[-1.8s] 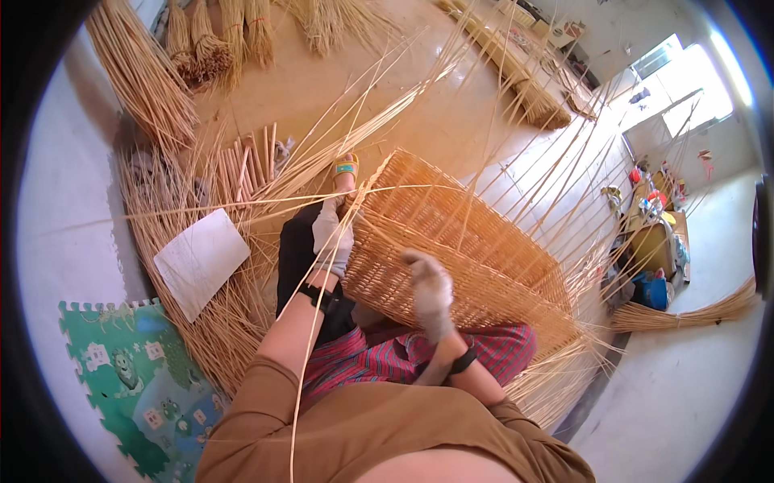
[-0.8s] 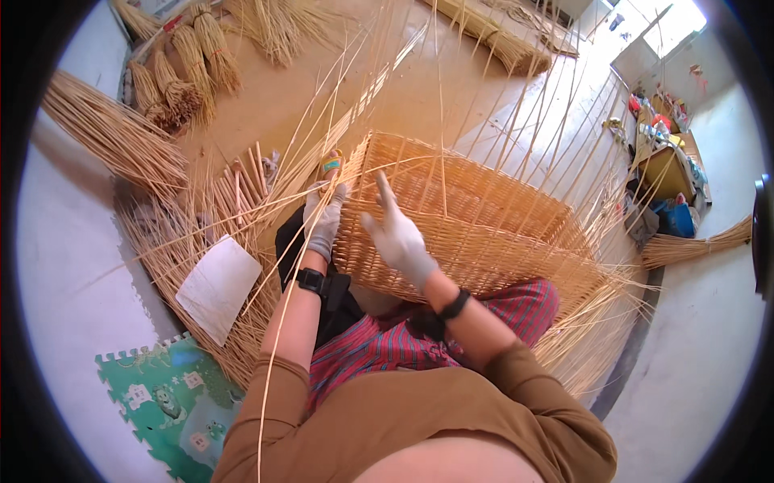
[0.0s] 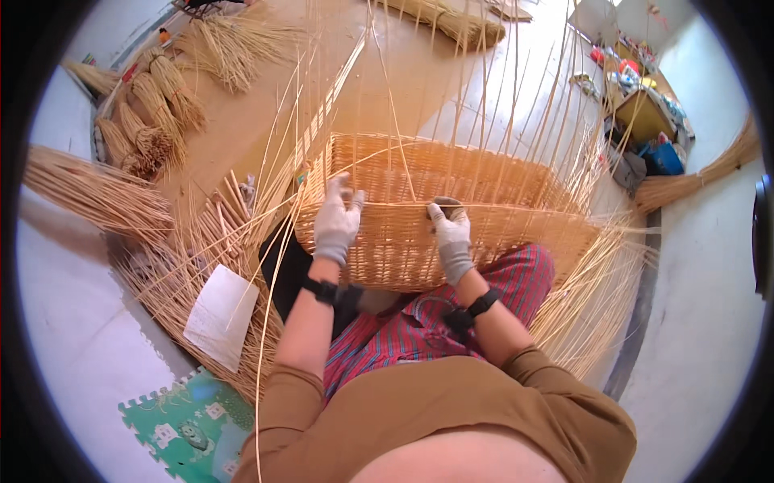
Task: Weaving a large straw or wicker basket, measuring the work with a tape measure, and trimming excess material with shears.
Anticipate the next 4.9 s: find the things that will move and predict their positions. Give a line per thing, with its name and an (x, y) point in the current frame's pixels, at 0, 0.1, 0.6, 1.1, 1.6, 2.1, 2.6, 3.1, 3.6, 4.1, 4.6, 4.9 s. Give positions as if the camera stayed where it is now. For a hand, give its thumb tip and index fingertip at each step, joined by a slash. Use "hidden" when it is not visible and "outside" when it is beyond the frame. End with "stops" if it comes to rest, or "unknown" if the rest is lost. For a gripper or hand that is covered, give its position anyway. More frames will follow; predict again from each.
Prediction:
large rectangular wicker basket: (441, 211) (440, 212) (440, 210) (449, 209) (467, 212) (464, 217) (486, 225) (454, 217) (450, 204) (456, 206) (442, 201) (451, 209)
long thin wicker strand: (429, 203) (418, 198) (458, 209) (459, 207) (484, 210) (499, 205) (528, 211) (514, 211) hidden hidden hidden hidden
long thin wicker strand: (266, 314) (266, 314) (266, 314) (266, 314) (266, 314) (266, 314) (266, 314) (266, 314) (266, 314) (264, 274) (238, 283) (259, 273)
left hand: (358, 195)/(347, 190) (362, 193)/(353, 200) (378, 194)/(355, 174) (424, 202)/(421, 197) (428, 193)/(416, 179) (436, 229)/(468, 196) (473, 206)/(507, 185) (505, 238)/(514, 213) (300, 227)/(284, 218) (305, 221)/(306, 200) (312, 226)/(294, 209) (315, 228)/(299, 210)
right hand: (431, 205)/(437, 196) (413, 173)/(422, 152) (468, 212)/(468, 205) (463, 213)/(461, 209) (491, 196)/(506, 179) (508, 202)/(507, 184) (532, 206)/(538, 193) (522, 219)/(530, 201) (317, 187)/(321, 171) (335, 149)/(368, 135) (320, 141)/(326, 122) (330, 144)/(339, 124)

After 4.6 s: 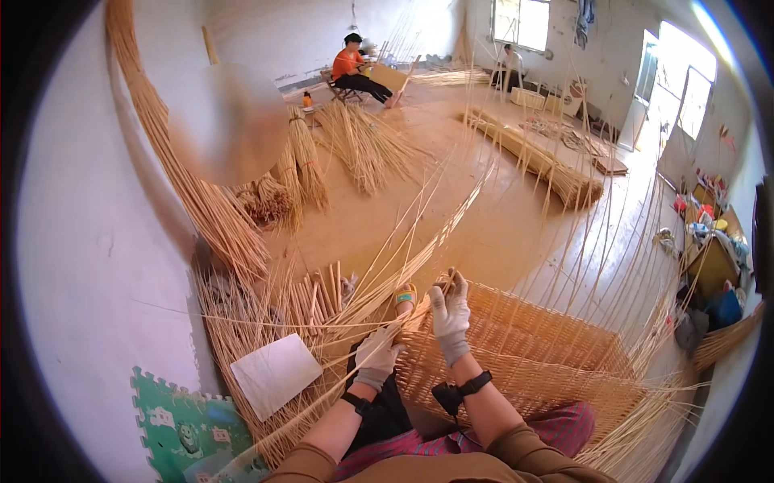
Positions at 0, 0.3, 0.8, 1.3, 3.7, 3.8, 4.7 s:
large rectangular wicker basket: (520, 360) (525, 368) (522, 363) (535, 369) (537, 370) (533, 369) (509, 352)
long thin wicker strand: (351, 372) (368, 372) (443, 327) (485, 354) (588, 368) (588, 368) hidden
left hand: (404, 347)/(395, 327) (407, 350)/(400, 330) (397, 344)/(390, 337) (427, 343)/(431, 323) (530, 363)/(526, 336) (544, 370)/(556, 341) (407, 326)/(402, 317)
right hand: (445, 286)/(453, 271) (450, 290)/(461, 275) (442, 311)/(431, 320) (468, 356)/(462, 353) (578, 364)/(585, 353) (583, 367)/(585, 361) (395, 385)/(389, 372)

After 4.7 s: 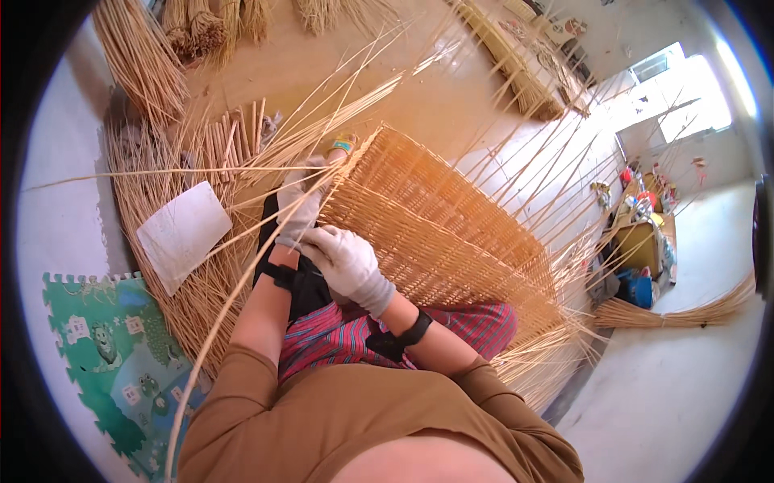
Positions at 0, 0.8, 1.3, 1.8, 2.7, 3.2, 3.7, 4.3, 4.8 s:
large rectangular wicker basket: (441, 232) (443, 246) (442, 244) (451, 241) (458, 247) (454, 245) (441, 231) (450, 236) (448, 240)
long thin wicker strand: (236, 296) (292, 196) (292, 164) (370, 174) (431, 182) (479, 207) (504, 239) hidden hidden
long thin wicker strand: hidden hidden hidden hidden hidden hidden hidden (308, 168) (302, 283)
left hand: (329, 177)/(323, 165) (325, 180)/(325, 169) (327, 166)/(328, 154) (338, 160)/(339, 148) (399, 209)/(414, 180) (422, 238)/(449, 209) (459, 255)/(483, 237) (344, 172)/(340, 154) (339, 169)/(341, 153)
right hand: (307, 252)/(301, 236) (291, 189)/(287, 151) (287, 153)/(287, 145) (377, 187)/(375, 176) (452, 159)/(468, 140) (483, 197)/(502, 183) (518, 217)/(528, 206) (307, 189)/(329, 146) (325, 203)/(327, 193)

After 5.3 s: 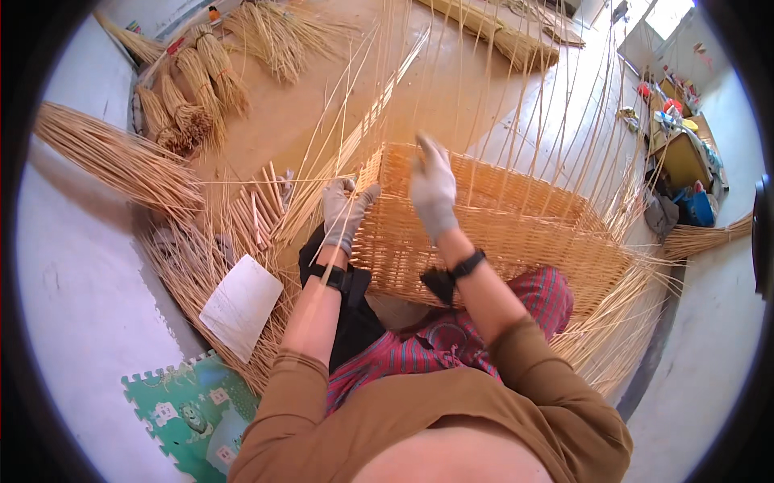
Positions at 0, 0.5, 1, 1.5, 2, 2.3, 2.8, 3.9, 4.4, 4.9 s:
large rectangular wicker basket: (484, 235) (481, 229) (489, 226) (480, 223) (463, 220) (462, 218) (461, 221) (479, 225) (474, 217) (471, 218)
long thin wicker strand: (405, 181) (483, 203) (526, 215) hidden hidden hidden hidden hidden hidden hidden
long thin wicker strand: hidden hidden hidden (313, 283) (309, 229) (331, 264) (385, 179) (480, 188) hidden hidden
long thin wicker strand: hidden hidden hidden hidden hidden hidden hidden hidden (327, 191) (415, 199)
left hand: (380, 188)/(351, 190) (402, 209)/(377, 193) (481, 221)/(499, 196) (368, 212)/(361, 208) (342, 199)/(339, 192) (348, 195)/(351, 181) (367, 187)/(351, 177) (472, 234)/(478, 200) (332, 201)/(332, 183) (369, 201)/(357, 188)
right hand: (417, 153)/(428, 135) (490, 198)/(490, 192) (533, 209)/(533, 200) (399, 264)/(389, 251) (331, 246)/(324, 226) (335, 243)/(326, 230) (389, 149)/(391, 123) (492, 184)/(490, 170) (318, 254)/(315, 202) (429, 203)/(423, 203)

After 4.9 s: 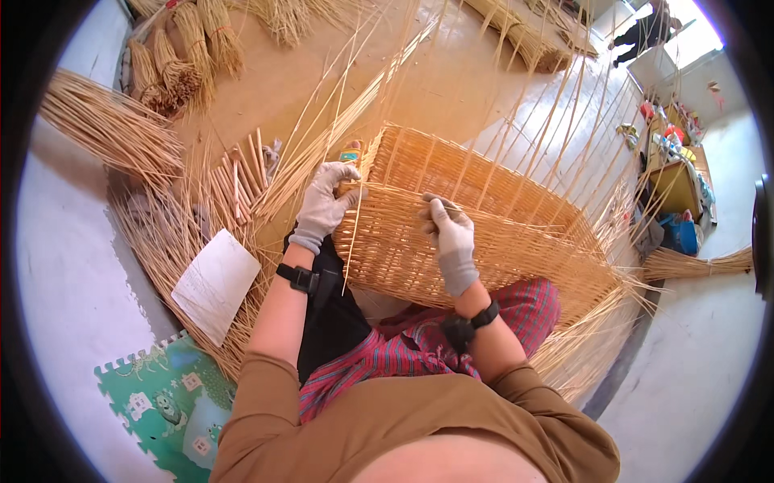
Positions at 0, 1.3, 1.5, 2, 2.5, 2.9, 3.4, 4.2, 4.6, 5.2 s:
large rectangular wicker basket: (474, 223) (464, 228) (459, 232) (448, 227) (451, 234) (468, 232) (478, 238) (470, 227) (484, 220) (495, 230)
long thin wicker strand: (417, 197) (501, 213) hidden hidden hidden hidden hidden hidden hidden hidden
left hand: (365, 192)/(353, 177) (416, 220)/(428, 185) (399, 216)/(413, 190) (336, 207)/(323, 180) (354, 159)/(337, 134) (369, 173)/(340, 153) (383, 203)/(364, 197) (386, 200)/(368, 192) (384, 195)/(367, 189) (502, 334)/(515, 301)
right hand: (433, 203)/(425, 201) (518, 211)/(539, 188) (529, 235)/(542, 213) (579, 297)/(574, 301) (573, 316)/(572, 319) (564, 294)/(573, 288) (379, 313)/(378, 302) (381, 294)/(383, 286) (390, 296)/(385, 288) (489, 314)/(494, 298)

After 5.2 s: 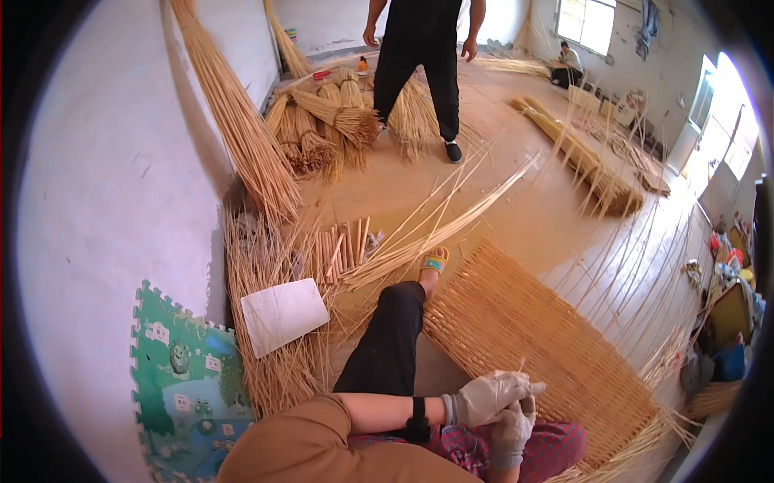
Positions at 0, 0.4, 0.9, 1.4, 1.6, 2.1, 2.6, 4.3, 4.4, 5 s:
blue tape measure: hidden hidden (441, 354) (435, 364) (433, 357) (457, 350) (459, 395) (449, 384) (447, 384) (434, 374)
red-handled shears: hidden hidden outside hidden hidden hidden outside (559, 471) stops
left hand: (518, 418)/(537, 388) (497, 409)/(498, 398) (462, 342)/(448, 348) (446, 339)/(446, 329) (450, 340)/(450, 331) (478, 328)/(469, 339) (475, 372)/(476, 377) (461, 360)/(462, 364) (461, 361)/(462, 364) (445, 349)/(447, 358)
right hand: (512, 401)/(521, 388) (573, 446)/(580, 437) outside outside outside outside outside (552, 468)/(546, 462) stops

